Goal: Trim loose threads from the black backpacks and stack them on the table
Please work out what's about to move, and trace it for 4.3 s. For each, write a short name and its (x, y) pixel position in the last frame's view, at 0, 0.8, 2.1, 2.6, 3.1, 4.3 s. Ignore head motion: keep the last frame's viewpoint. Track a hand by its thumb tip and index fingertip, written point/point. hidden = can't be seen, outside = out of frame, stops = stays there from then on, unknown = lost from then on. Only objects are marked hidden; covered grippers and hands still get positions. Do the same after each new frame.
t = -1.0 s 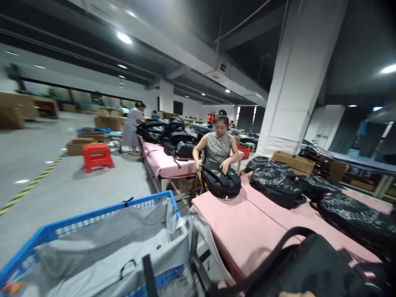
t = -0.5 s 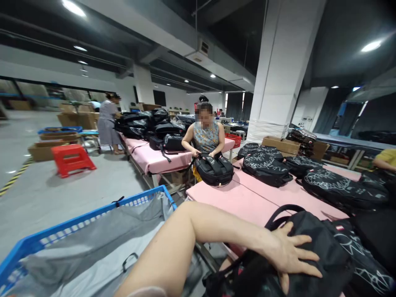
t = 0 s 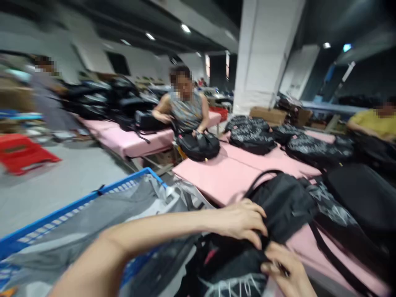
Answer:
black backpack with white scribble print: (263, 235) (247, 238) (242, 220) (221, 211) (256, 230) (246, 244)
small thread snips: hidden outside hidden hidden hidden (261, 289)
left hand: (262, 245)/(265, 236) (218, 256)/(220, 262) (220, 224)/(215, 221) (195, 210)/(201, 215) (234, 182)/(234, 175) (260, 228)/(275, 227)

